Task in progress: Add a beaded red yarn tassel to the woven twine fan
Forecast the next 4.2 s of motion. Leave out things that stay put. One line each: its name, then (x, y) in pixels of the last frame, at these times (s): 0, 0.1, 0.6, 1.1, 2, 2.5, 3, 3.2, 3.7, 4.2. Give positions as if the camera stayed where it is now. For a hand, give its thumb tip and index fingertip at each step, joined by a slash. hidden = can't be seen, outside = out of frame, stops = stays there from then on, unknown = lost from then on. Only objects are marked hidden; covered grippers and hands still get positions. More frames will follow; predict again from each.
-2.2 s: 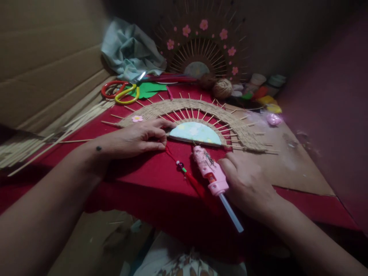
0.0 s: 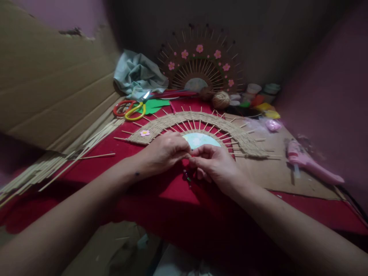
beaded red yarn tassel: (189, 180) (189, 181) (189, 181) (190, 182) (194, 186) (196, 186) (198, 185) stops
left hand: (189, 153)/(187, 159) (190, 153)/(187, 159) (188, 158)/(189, 163) (192, 160)/(192, 162) (191, 153)/(187, 157) (197, 150)/(191, 152) (202, 149)/(193, 153) (202, 148)/(194, 153) (197, 146)/(193, 151) (199, 146)/(192, 150)
right hand: (187, 159)/(191, 159) (189, 158)/(190, 159) (194, 161)/(188, 165) (197, 163)/(196, 171) (208, 150)/(204, 153) (221, 144)/(215, 143) (220, 146)/(213, 144) (220, 146)/(213, 144) (219, 146)/(213, 145) (207, 146)/(204, 148)

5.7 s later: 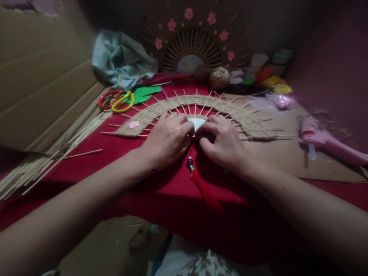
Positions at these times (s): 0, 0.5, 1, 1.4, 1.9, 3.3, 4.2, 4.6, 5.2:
short bamboo skewer: (82, 154) (82, 154) (82, 154) (82, 154) (82, 154) (130, 149) (171, 136) (175, 137) (178, 137)
left hand: (189, 134)/(188, 135) (190, 135)/(188, 137) (175, 127)/(176, 128) (150, 114)/(152, 111) (155, 115)/(154, 126) (143, 129)/(148, 126) (185, 137)/(188, 142) (191, 139)/(195, 142) (192, 139)/(195, 145)
right hand: (203, 137)/(198, 139) (199, 136)/(198, 138) (200, 136)/(197, 139) (199, 136)/(197, 140) (213, 125)/(208, 126) (218, 126)/(212, 127) (215, 133)/(206, 128) stops

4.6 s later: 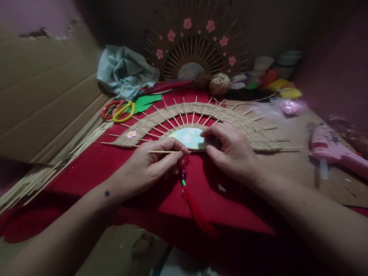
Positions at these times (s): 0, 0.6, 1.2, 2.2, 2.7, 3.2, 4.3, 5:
short bamboo skewer: (166, 152) (171, 150) (167, 151) (170, 151) (169, 151) (150, 144) hidden (108, 154)
left hand: (183, 153)/(187, 156) (185, 153)/(189, 158) (182, 154)/(187, 158) (184, 153)/(189, 158) (184, 153)/(188, 158) (174, 148)/(178, 153) (169, 139)/(167, 142) (143, 135)/(151, 129)

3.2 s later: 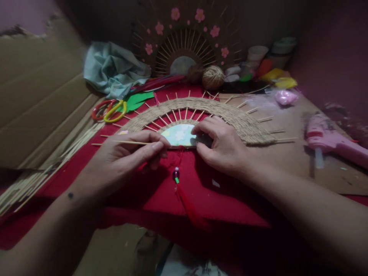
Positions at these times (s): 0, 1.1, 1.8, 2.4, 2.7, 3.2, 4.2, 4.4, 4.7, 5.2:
short bamboo skewer: (137, 143) hidden (87, 156) (145, 153) (162, 158) (172, 148) (173, 147) (173, 148) (170, 148) (174, 150)
left hand: (163, 146)/(168, 151) (159, 137)/(159, 140) (127, 133)/(136, 127) (160, 156)/(172, 155) (159, 157)/(168, 149) (163, 149)/(163, 155) (163, 149)/(166, 151) (161, 151)/(170, 147) (160, 152)/(162, 154) (162, 152)/(171, 149)

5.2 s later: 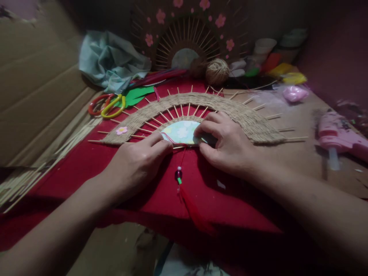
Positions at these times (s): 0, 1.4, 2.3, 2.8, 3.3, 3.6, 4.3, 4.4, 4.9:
left hand: (164, 150)/(173, 147) (155, 152)/(167, 150) (158, 153)/(167, 152) (157, 153)/(169, 150) (157, 154)/(167, 151) (159, 153)/(167, 149) (159, 152)/(170, 149) (159, 152)/(169, 149) (156, 153)/(167, 148)

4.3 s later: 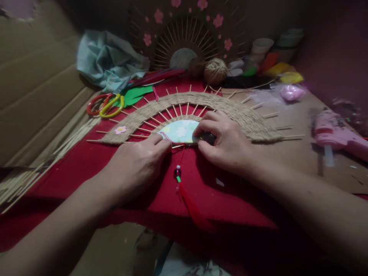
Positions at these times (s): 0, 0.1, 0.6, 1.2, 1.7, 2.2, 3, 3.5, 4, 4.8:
left hand: (158, 151)/(169, 149) (159, 151)/(168, 148) (155, 152)/(166, 148) (156, 153)/(164, 153) stops

